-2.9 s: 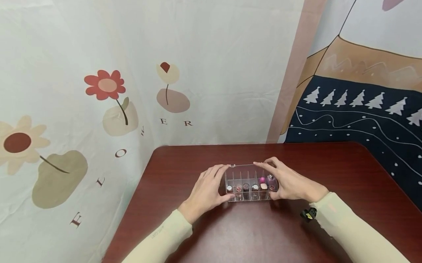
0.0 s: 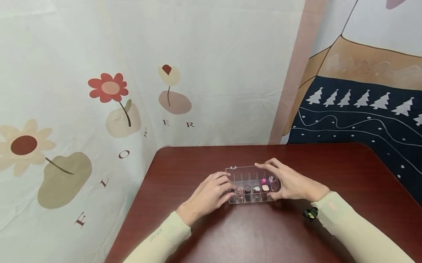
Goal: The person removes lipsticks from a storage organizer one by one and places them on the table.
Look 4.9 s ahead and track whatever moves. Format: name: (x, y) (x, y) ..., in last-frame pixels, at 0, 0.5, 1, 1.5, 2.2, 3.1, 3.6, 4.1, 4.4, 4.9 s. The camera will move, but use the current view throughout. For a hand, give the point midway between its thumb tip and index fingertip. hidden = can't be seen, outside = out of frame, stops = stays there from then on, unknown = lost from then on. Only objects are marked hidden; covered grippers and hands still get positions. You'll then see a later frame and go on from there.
brown lipstick with silver top: (232, 192) (232, 190) (230, 187) (227, 180) (215, 172) (216, 177) (215, 177) (214, 178) (213, 176) hidden
left hand: (229, 193) (229, 190) (226, 184) (222, 177) (211, 169) (212, 174) (210, 174) (210, 173) (214, 172) (221, 179)

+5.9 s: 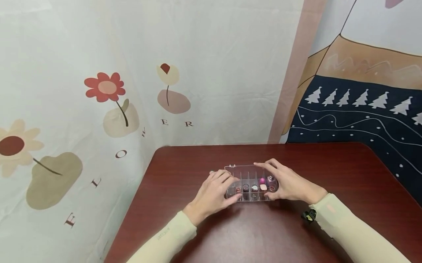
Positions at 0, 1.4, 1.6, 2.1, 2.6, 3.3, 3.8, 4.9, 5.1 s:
rose-pink lipstick with clear cap: (239, 191) (237, 190) (237, 188) (232, 184) (225, 180) (211, 179) (205, 179) stops
left hand: (234, 189) (231, 186) (230, 184) (225, 179) (217, 174) (204, 175) (198, 176) stops

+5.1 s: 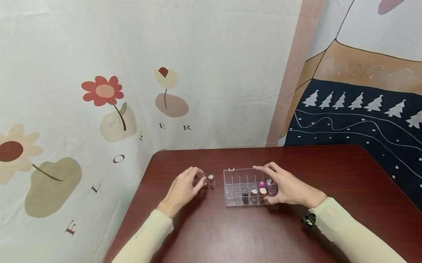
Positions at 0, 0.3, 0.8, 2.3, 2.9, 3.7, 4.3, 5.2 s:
left hand: (197, 178) (198, 177) (202, 174) (235, 183) (242, 189) (243, 194) (244, 194) (240, 186)

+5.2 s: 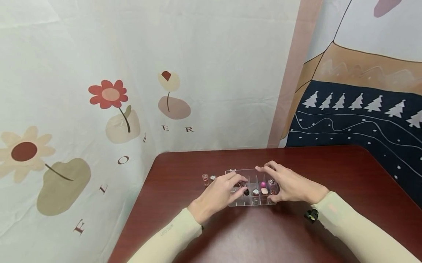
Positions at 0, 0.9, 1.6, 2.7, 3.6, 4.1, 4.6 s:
black lipstick: (245, 189) (236, 184) (222, 185) (206, 184) (200, 183) stops
left hand: (241, 186) (231, 182) (216, 182) (199, 181) (192, 180) stops

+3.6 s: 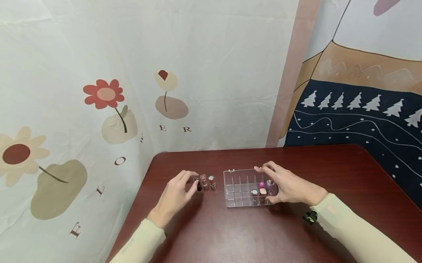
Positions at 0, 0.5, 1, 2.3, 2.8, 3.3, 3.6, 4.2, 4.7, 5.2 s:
left hand: (191, 180) (188, 179) (189, 179) (193, 175) (205, 176) (221, 180) (231, 183) (247, 189) (249, 192) (250, 193)

